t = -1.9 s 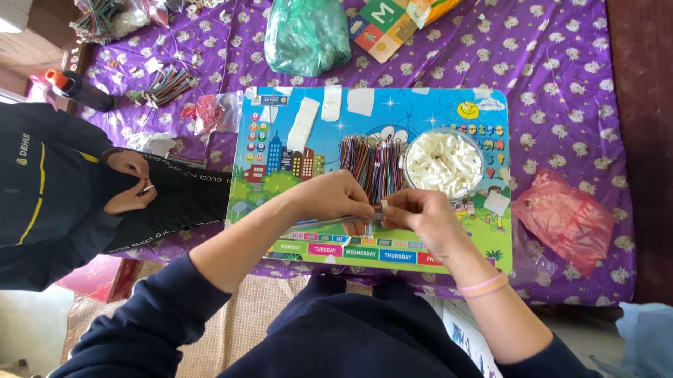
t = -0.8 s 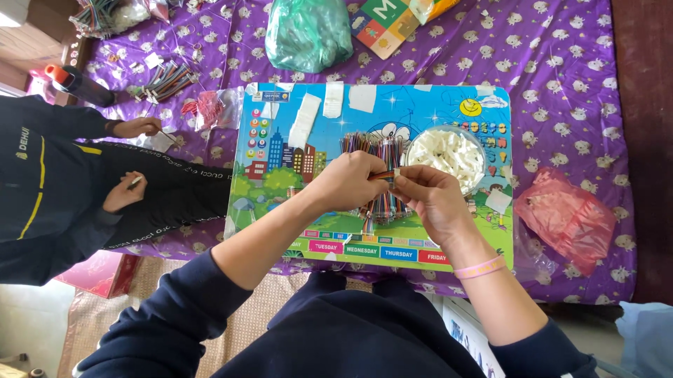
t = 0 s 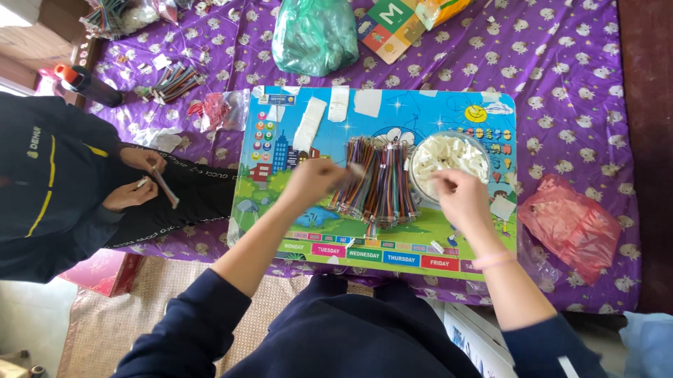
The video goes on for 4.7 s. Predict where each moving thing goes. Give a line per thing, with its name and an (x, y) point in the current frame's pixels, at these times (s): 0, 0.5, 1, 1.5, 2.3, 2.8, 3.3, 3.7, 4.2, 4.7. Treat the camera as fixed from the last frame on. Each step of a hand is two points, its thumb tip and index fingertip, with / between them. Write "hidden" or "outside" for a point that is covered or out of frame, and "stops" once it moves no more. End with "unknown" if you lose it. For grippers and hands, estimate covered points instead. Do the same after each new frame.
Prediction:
multicolored ribbon wire: (328, 173) (304, 190) (295, 194) stops
multicolored ribbon wire: hidden hidden hidden (370, 147) (363, 148) (357, 173) (365, 178) (372, 215) (366, 214) (362, 220)
left hand: (343, 177)/(343, 185) (337, 190)/(336, 182) (386, 221)/(383, 206) (348, 157)/(352, 150) (381, 183)/(390, 192) (351, 145)/(363, 151) (363, 141)/(376, 147) (395, 193)/(394, 201) stops
right hand: (426, 185)/(425, 177) (429, 175)/(432, 168) (456, 142)/(457, 143) (440, 152)/(431, 154) (378, 202)/(374, 200) (374, 216)/(373, 215) (381, 223)/(376, 225) (395, 163)/(390, 172) (398, 172)/(388, 177) (394, 172)/(385, 180)

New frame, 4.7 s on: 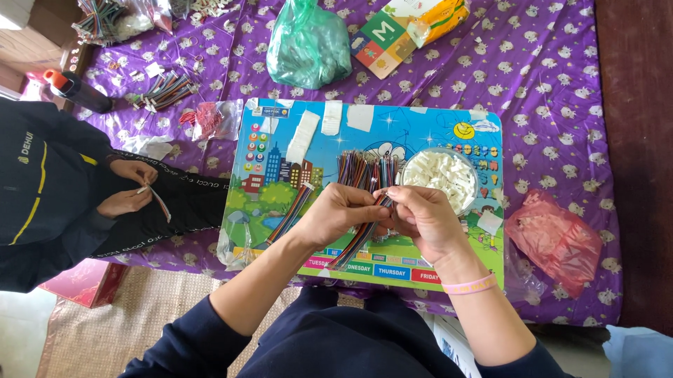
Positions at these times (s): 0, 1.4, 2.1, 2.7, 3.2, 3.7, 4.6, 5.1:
multicolored ribbon wire: (356, 237) (356, 238) (343, 227) (345, 230) (334, 231) (332, 231) stops
left hand: (388, 212)/(386, 217) (390, 211)/(389, 217) (376, 205)/(379, 209) (378, 214)/(382, 217) (379, 224)/(380, 228) (375, 228)/(378, 230) (375, 232)/(376, 234) (373, 233)/(374, 235)
right hand: (388, 190)/(380, 198) (381, 189)/(375, 194) (394, 208)/(387, 191) (382, 204)/(380, 215) (389, 219)/(382, 216) (399, 219)/(390, 212) (397, 222)/(387, 215) (393, 225)/(385, 216)

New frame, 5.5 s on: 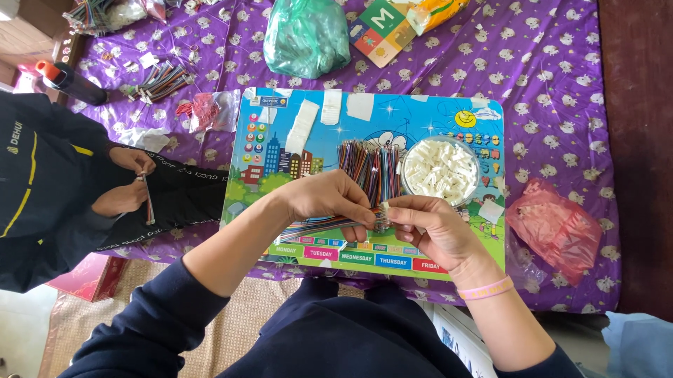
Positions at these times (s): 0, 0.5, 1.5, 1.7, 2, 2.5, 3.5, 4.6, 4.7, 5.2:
multicolored ribbon wire: (329, 222) (327, 219) (331, 215) (330, 217) (333, 213) (332, 218) (334, 206) (279, 197) stops
small white plastic connector: (385, 207) (384, 204) (385, 205) (386, 204) (382, 206) (379, 211) (383, 200) (305, 169) (298, 166) (298, 166)
left hand: (373, 223)/(372, 225) (372, 221)/(372, 223) (373, 219)/(373, 220) (374, 219)/(374, 223) (373, 216)/(374, 223) (367, 219)/(369, 232) (371, 203)/(363, 213) (323, 181)/(320, 177) (341, 190)/(338, 187) (380, 198)/(383, 200)
right hand: (392, 214)/(382, 205) (390, 212)/(383, 203) (390, 212)/(384, 204) (390, 211)/(386, 205) (386, 215)/(382, 208) (379, 218)/(376, 213) (384, 207)/(383, 202) (373, 217)/(390, 221) (377, 215)/(390, 216) (381, 203)/(379, 209)

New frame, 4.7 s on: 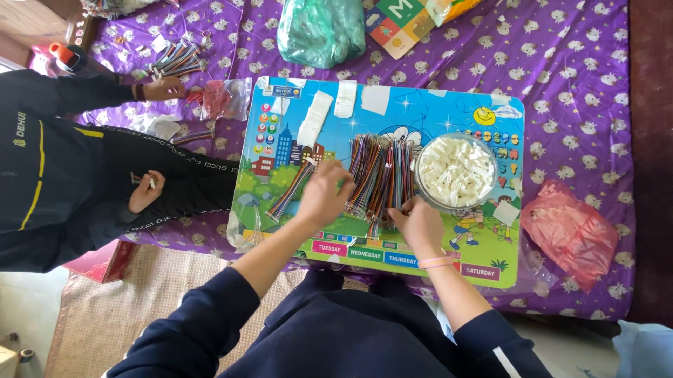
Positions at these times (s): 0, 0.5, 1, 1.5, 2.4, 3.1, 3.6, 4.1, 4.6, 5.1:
multicolored ribbon wire: hidden (405, 154) (377, 159) (367, 218) (365, 234) (355, 212) (358, 217) (352, 210) (349, 203) (349, 199)
left hand: (353, 185)/(350, 182) (394, 195)/(396, 197) (397, 177)/(403, 183) (393, 182)/(394, 190) (401, 200)/(400, 205) (396, 190)/(400, 193) (400, 204)/(404, 208) (396, 197)/(398, 201) (394, 203)/(394, 206) (392, 201)/(392, 203)
right hand: (388, 212)/(402, 213) (395, 200)/(392, 207) (390, 212)/(389, 217) (406, 186)/(398, 201) (403, 171)/(406, 205) (410, 191)/(401, 173) (406, 176)/(407, 188) (406, 194)/(401, 192) (415, 194)/(406, 188) (412, 195)/(402, 190)

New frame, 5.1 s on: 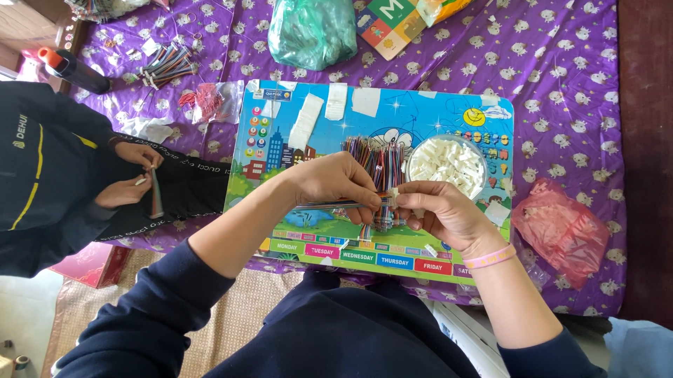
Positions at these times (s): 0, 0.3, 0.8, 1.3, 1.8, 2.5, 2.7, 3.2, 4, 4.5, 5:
multicolored ribbon wire: (336, 204) (337, 203) (336, 205) (336, 205) (336, 211) (333, 217) (332, 217) (333, 218) (337, 217) (339, 211) (339, 211)
small white plastic connector: (394, 191) (394, 193) (393, 194) (393, 197) (391, 198) (387, 201) stops
left hand: (379, 205)/(380, 208) (378, 207)/(379, 209) (379, 209)/(379, 211) (378, 210)/(379, 212) (377, 212)/(377, 214) (374, 219)/(374, 219) (375, 217)/(374, 218) (374, 219)/(374, 222) (371, 218)/(370, 229) (372, 213)/(371, 224) (376, 210)/(374, 223)
right hand: (400, 198)/(391, 194) (401, 199)/(391, 194) (400, 200)/(392, 194) (401, 202)/(391, 196) (397, 204)/(389, 198) (393, 209)/(388, 203) (394, 210)/(388, 203) (391, 212)/(387, 206) stops

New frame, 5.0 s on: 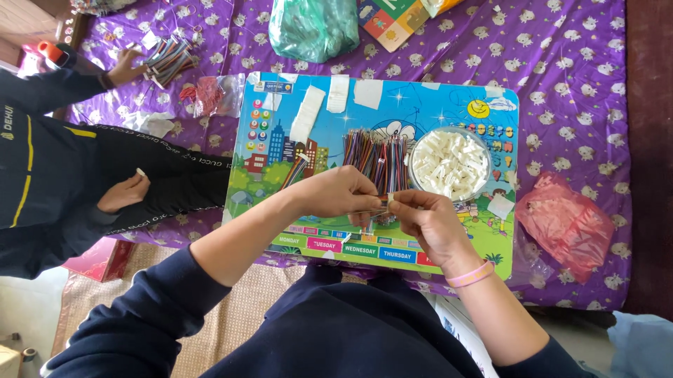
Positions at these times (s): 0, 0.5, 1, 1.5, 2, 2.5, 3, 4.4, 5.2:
multicolored ribbon wire: (342, 204) (347, 196) (353, 188) (351, 174) (339, 190) (317, 177) (302, 180) hidden (302, 174)
multicolored ribbon wire: hidden hidden hidden hidden hidden hidden hidden (363, 172) (358, 227)
small white plastic connector: (389, 197) (391, 194) (400, 191) (402, 191) (391, 192) hidden hidden hidden (306, 146)
left hand: (379, 203)/(377, 216) (378, 200)/(368, 213) (385, 206)/(380, 195) (378, 198)/(372, 197) (377, 202)/(370, 206) (342, 176)/(337, 173) (340, 174)/(338, 171) (358, 129)/(370, 139) (393, 191)/(392, 198)
right hand: (390, 207)/(390, 199) (391, 201)/(392, 196) (402, 197)/(401, 193) (403, 195)/(402, 192) (393, 196)/(391, 194) (390, 197)/(401, 209) (392, 201)/(394, 206) (380, 216)/(383, 226) (394, 168)/(390, 175)

